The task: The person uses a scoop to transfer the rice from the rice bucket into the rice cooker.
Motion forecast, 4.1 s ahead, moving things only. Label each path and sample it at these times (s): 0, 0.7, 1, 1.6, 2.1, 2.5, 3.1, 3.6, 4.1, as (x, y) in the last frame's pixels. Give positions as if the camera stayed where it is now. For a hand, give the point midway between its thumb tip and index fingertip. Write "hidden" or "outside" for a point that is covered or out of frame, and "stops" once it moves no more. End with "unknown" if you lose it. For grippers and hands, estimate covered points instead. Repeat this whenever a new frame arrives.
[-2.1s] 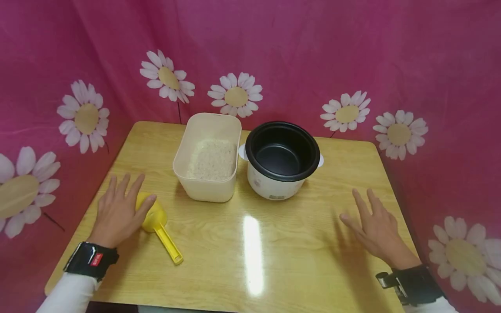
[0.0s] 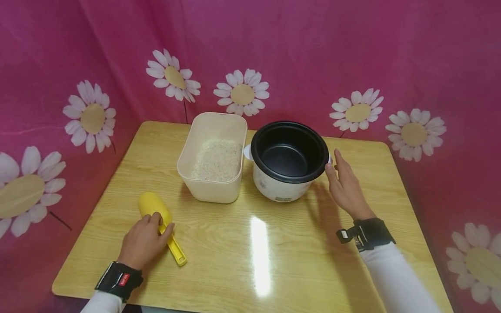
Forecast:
yellow plastic scoop: (161, 223) (161, 223) (161, 223) (161, 223) (160, 219) (157, 219) (150, 220) (152, 216) (152, 208)
left hand: (174, 223) (179, 222) (180, 223) (184, 222) (180, 221) (178, 221) (159, 227) (160, 224) (157, 220)
right hand: (330, 157) (329, 152) (329, 151) (321, 151) stops

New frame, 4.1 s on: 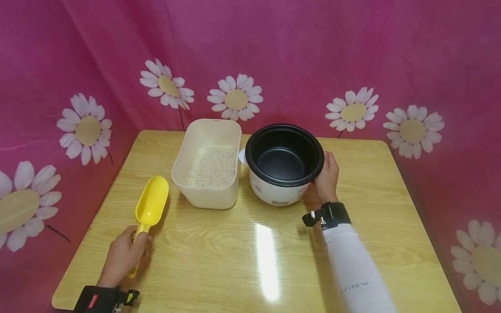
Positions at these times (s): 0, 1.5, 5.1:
yellow plastic scoop: (148, 215) (173, 155) (210, 161)
left hand: (153, 226) (171, 169) (212, 172)

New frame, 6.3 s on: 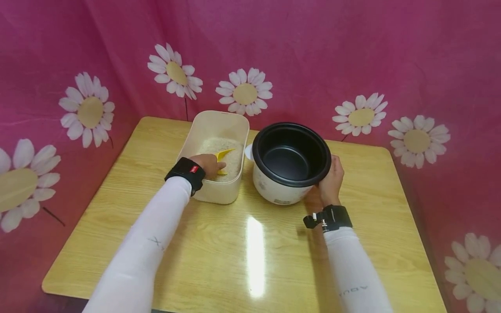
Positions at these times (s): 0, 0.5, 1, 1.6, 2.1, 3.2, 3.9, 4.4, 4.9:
yellow plastic scoop: (221, 156) (221, 157) (221, 157) (222, 159) (222, 159) (220, 147) (219, 145) stops
left hand: (223, 169) (223, 170) (222, 169) (223, 167) (223, 166) (219, 156) stops

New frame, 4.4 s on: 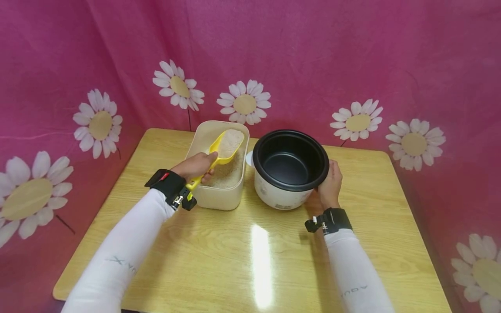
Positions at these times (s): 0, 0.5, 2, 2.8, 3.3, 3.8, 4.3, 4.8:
yellow plastic scoop: (220, 152) (218, 150) (221, 150) (220, 147) (224, 144) (249, 144) (270, 146) (280, 153)
left hand: (220, 163) (220, 161) (220, 162) (220, 160) (224, 156) (249, 155) (265, 160) (272, 165)

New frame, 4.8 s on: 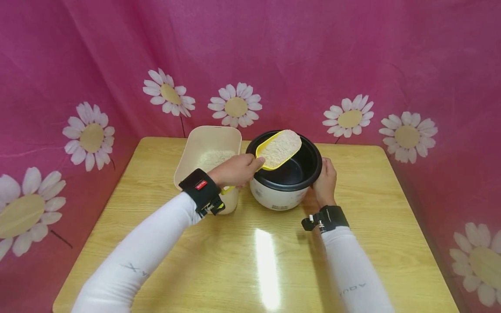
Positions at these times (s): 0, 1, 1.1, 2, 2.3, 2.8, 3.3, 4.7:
yellow plastic scoop: (271, 154) (274, 157) (273, 157) (269, 151) (269, 149) (268, 145) (266, 141) (246, 130)
left hand: (264, 167) (266, 162) (265, 162) (260, 161) (260, 160) (259, 155) (257, 153) (238, 140)

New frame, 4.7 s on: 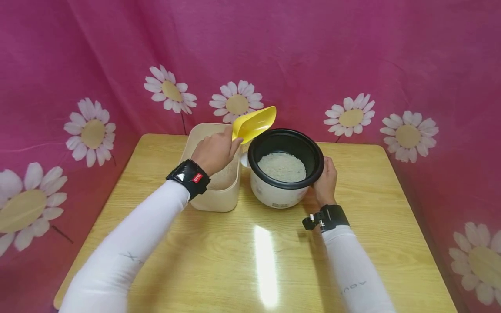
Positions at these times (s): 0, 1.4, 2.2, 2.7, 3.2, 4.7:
yellow plastic scoop: (247, 128) (209, 149) (207, 149) (202, 152) (204, 159) (209, 168)
left hand: (240, 138) (205, 158) (203, 160) (204, 164) (204, 173) (206, 176)

